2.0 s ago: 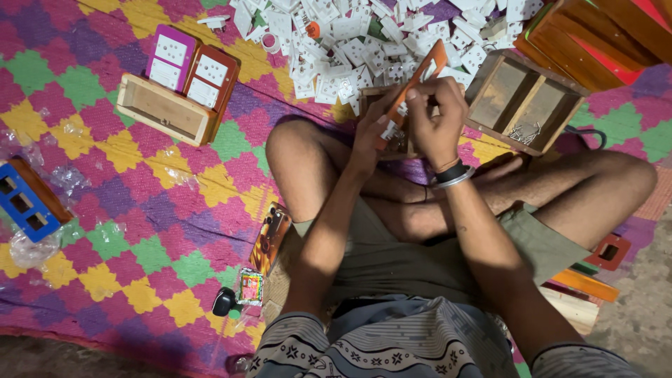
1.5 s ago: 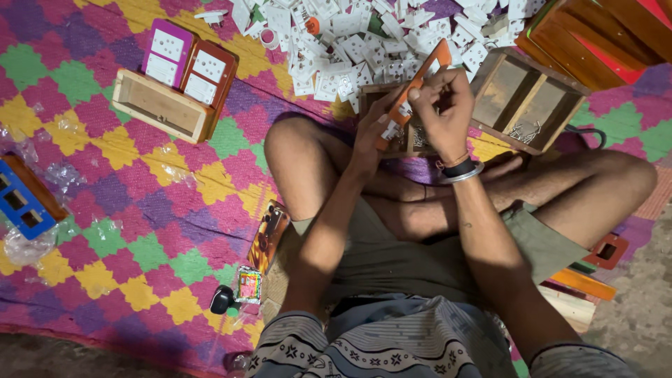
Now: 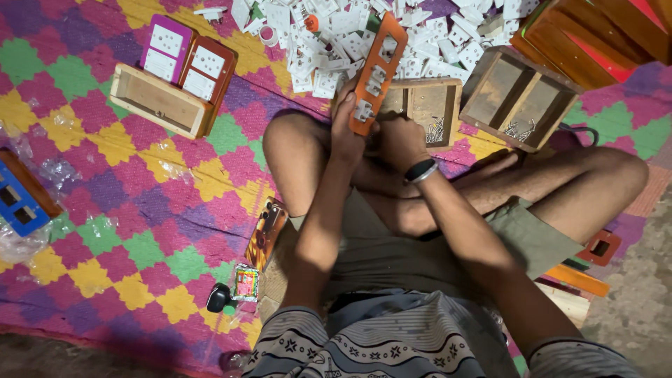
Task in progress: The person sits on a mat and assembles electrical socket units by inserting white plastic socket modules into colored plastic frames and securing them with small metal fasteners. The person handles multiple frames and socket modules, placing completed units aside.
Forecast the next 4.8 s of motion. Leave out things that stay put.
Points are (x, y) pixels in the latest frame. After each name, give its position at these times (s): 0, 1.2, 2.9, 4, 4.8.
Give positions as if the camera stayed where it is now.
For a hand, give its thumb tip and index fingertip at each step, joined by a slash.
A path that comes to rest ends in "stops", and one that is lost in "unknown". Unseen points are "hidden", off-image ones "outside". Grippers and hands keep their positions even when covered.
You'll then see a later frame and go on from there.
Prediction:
orange plastic socket frame: (376, 73) (402, 85) (419, 96) (370, 87) (369, 83)
left hand: (349, 96)/(361, 75) (378, 105)/(388, 91) (410, 133)/(409, 97) (382, 101)/(351, 53) (387, 90)/(344, 53)
right hand: (374, 132)/(382, 132) (401, 100)/(401, 94) (460, 71)/(453, 89) unknown

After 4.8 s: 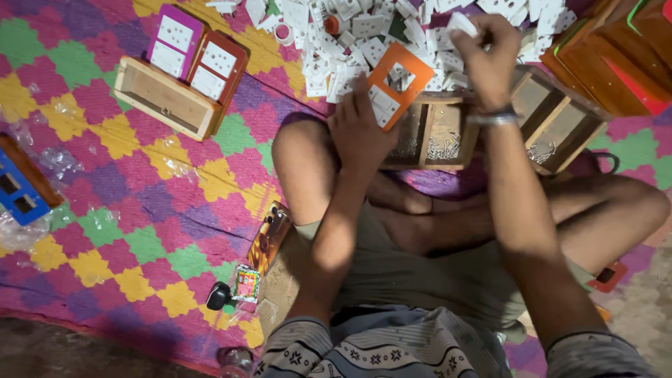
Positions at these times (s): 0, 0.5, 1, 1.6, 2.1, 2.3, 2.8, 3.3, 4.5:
orange plastic socket frame: (384, 104) (413, 129) (416, 135) (401, 137) (407, 137) (407, 140) (413, 141) (415, 141) (405, 135)
white square socket module: (462, 26) (446, 121) (443, 120) (424, 122) (430, 125) (431, 126) (439, 130) (442, 129) (428, 120)
left hand: (402, 111)/(360, 72) (428, 142)/(401, 98) (433, 146)/(412, 101) (420, 143)/(397, 103) (425, 146)/(407, 105) (425, 147)/(408, 106) (420, 153)/(419, 107) (424, 153)/(421, 109) (424, 141)/(404, 101)
right hand: (455, 35)/(468, 26) (455, 122)/(460, 116) (467, 120)/(478, 117) (438, 152)/(444, 150) (446, 147)/(448, 147) (454, 145)/(456, 147) (449, 145)/(449, 142) (448, 143)/(461, 143) (452, 151)/(451, 148)

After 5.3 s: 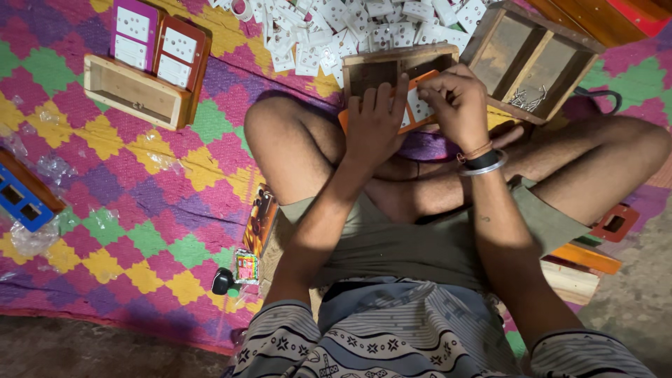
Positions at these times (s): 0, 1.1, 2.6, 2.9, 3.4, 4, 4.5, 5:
orange plastic socket frame: (394, 109) (394, 108) (339, 72) (344, 74) (379, 88) (389, 93) (385, 91) (376, 88)
white square socket module: (421, 102) (418, 93) (340, 38) (347, 41) (392, 58) (406, 63) (399, 60) (388, 54)
left hand: (398, 118)/(403, 72) (408, 126)/(412, 83) (329, 85)/(323, 42) (327, 87)/(336, 51) (360, 106)/(368, 61) (374, 108)/(385, 60) (364, 101)/(389, 78) (354, 96)/(382, 84)
right hand: (425, 91)/(424, 85) (441, 84)/(436, 88) (388, 125)/(391, 124) (376, 119)/(372, 110) (417, 77)/(415, 76) (425, 71)/(423, 72) (416, 75)/(418, 67) (402, 94)/(402, 68)

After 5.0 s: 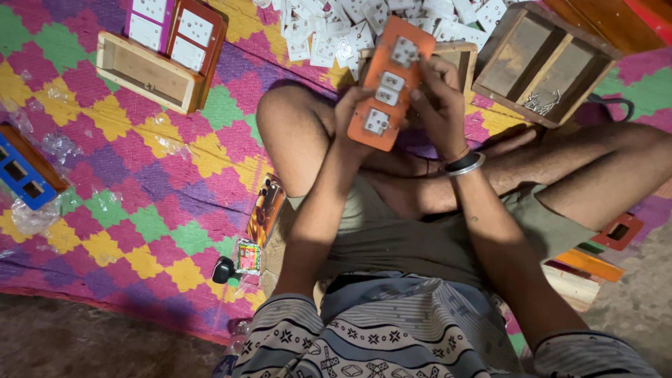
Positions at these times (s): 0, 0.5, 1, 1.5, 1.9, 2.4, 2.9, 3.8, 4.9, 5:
orange plastic socket frame: (391, 84) (385, 82) (385, 81) (347, 64) (356, 69) (373, 73) (410, 100) (403, 102) stops
white square socket module: (404, 51) (396, 49) (397, 48) (348, 29) (358, 33) (383, 43) (428, 79) (422, 81) stops
left hand: (368, 90)/(396, 80) (364, 88)/(392, 77) (365, 87)/(391, 77) (332, 77)/(358, 57) (341, 78)/(348, 41) (366, 92)/(366, 41) (403, 121)/(415, 68) stops
right hand: (415, 91)/(418, 65) (418, 90)/(414, 66) (424, 81)/(418, 64) (395, 106)/(401, 104) (380, 110)/(383, 111) (400, 98)/(399, 92) (438, 74)/(438, 67) (431, 74)/(433, 72) stops

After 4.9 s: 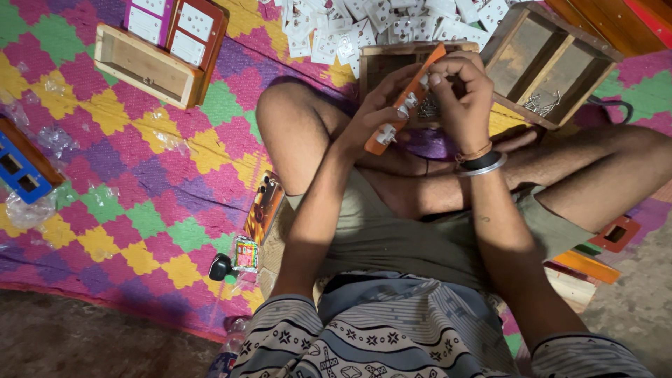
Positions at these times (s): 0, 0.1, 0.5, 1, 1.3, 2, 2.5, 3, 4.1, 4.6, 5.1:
right hand: (434, 76)/(435, 73) (435, 77)/(436, 73) (435, 75)/(438, 70) (433, 71)/(438, 70) (430, 77)/(433, 72) (427, 73)/(430, 73) (452, 74)/(451, 67) (438, 81)/(438, 78) stops

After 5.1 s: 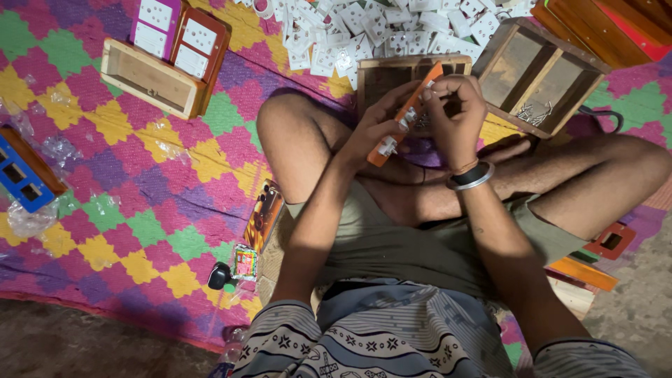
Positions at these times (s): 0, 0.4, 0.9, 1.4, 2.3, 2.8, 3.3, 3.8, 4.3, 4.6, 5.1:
orange plastic socket frame: (405, 114) (407, 114) (406, 114) (406, 114) (409, 117) (413, 118) (417, 123) (197, 52) (144, 67) (136, 80) (125, 76)
white square socket module: (426, 91) (427, 92) (426, 94) (425, 93) (428, 98) (433, 100) (437, 102) (172, 21) (115, 56) (105, 63) hidden
left hand: (401, 130)/(416, 83) (401, 133)/(416, 83) (401, 133)/(417, 85) (403, 131)/(417, 81) (404, 135)/(420, 86) (409, 138)/(424, 91) (425, 123)/(431, 92) (220, 36)/(152, 27) (157, 41)/(83, 69) (154, 56)/(73, 78) (122, 70)/(125, 56)
right hand: (429, 90)/(437, 89) (430, 91)/(434, 88) (429, 92)/(433, 89) (428, 92)/(431, 85) (437, 84)/(449, 82) (444, 86)/(457, 90) (447, 89)/(456, 91) (500, 108)/(506, 112) (461, 119)/(470, 112) (447, 118)/(456, 111) (435, 124)/(443, 114)

